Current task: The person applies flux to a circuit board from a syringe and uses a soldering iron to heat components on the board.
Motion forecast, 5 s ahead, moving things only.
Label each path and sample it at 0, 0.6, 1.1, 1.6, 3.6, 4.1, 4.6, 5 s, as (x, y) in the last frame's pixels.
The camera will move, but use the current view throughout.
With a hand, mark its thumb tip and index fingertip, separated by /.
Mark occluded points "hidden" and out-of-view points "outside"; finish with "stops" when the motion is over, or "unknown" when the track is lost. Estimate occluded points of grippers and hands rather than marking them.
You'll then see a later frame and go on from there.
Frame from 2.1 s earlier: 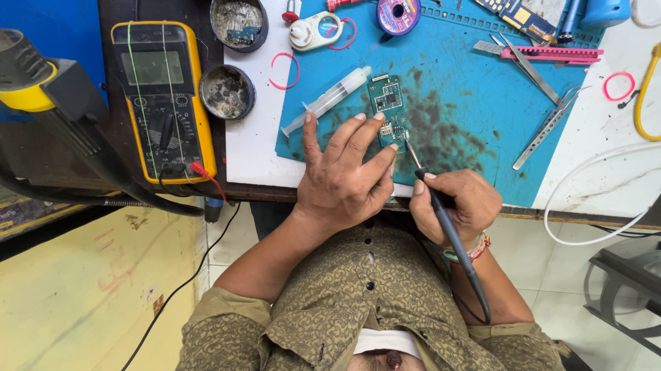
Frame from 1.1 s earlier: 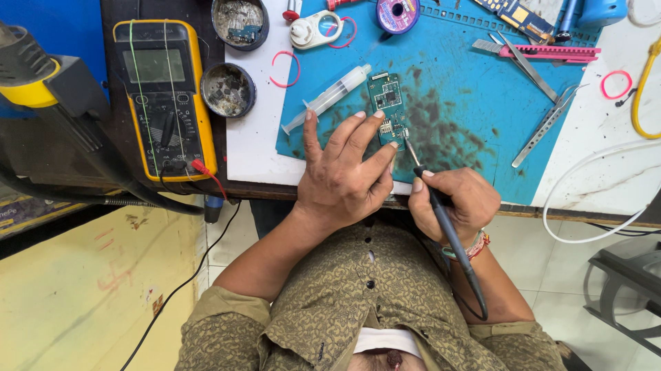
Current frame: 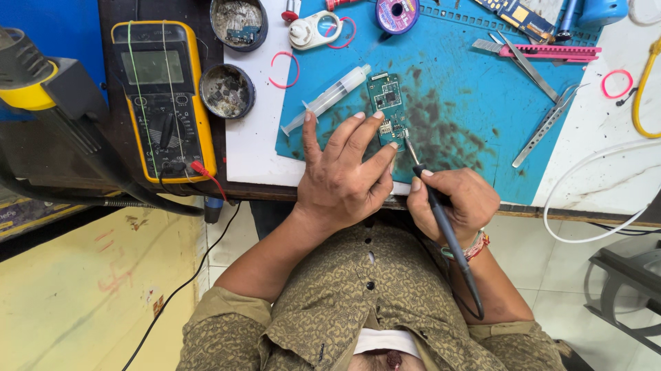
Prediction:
soldering iron with dark handle: (436, 206) (435, 206) (434, 204) (433, 202) hidden (487, 173) (445, 209) (443, 208)

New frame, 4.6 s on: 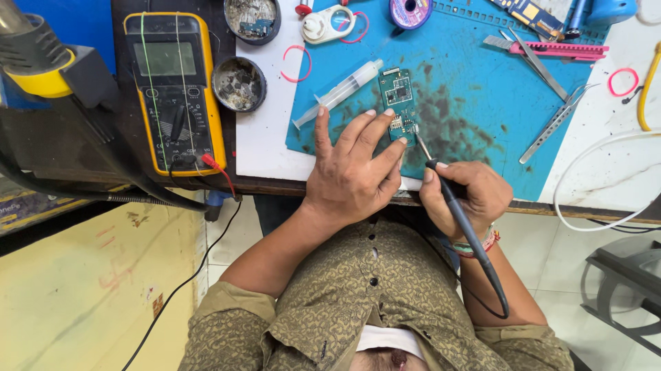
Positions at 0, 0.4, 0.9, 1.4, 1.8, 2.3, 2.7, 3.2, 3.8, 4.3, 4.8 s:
soldering iron with dark handle: (452, 204) (451, 204) (451, 203) (450, 203) (450, 202) (461, 205) (470, 209) (439, 210) (435, 207) stops
left hand: (399, 165)/(402, 141) (399, 164)/(401, 141) (400, 164)/(402, 143) (400, 166)/(402, 143) (400, 166)/(403, 143) (402, 158)/(396, 134) (405, 152)/(389, 97) (384, 158)/(377, 132) (390, 172)/(378, 152) stops
right hand: (431, 169)/(444, 169) (430, 170)/(442, 170) (429, 169)/(442, 168) (428, 171)/(441, 169) (428, 169)/(440, 167) (443, 172)/(456, 167) (456, 182)/(472, 174) (415, 180)/(430, 174) (409, 179)/(423, 173) stops

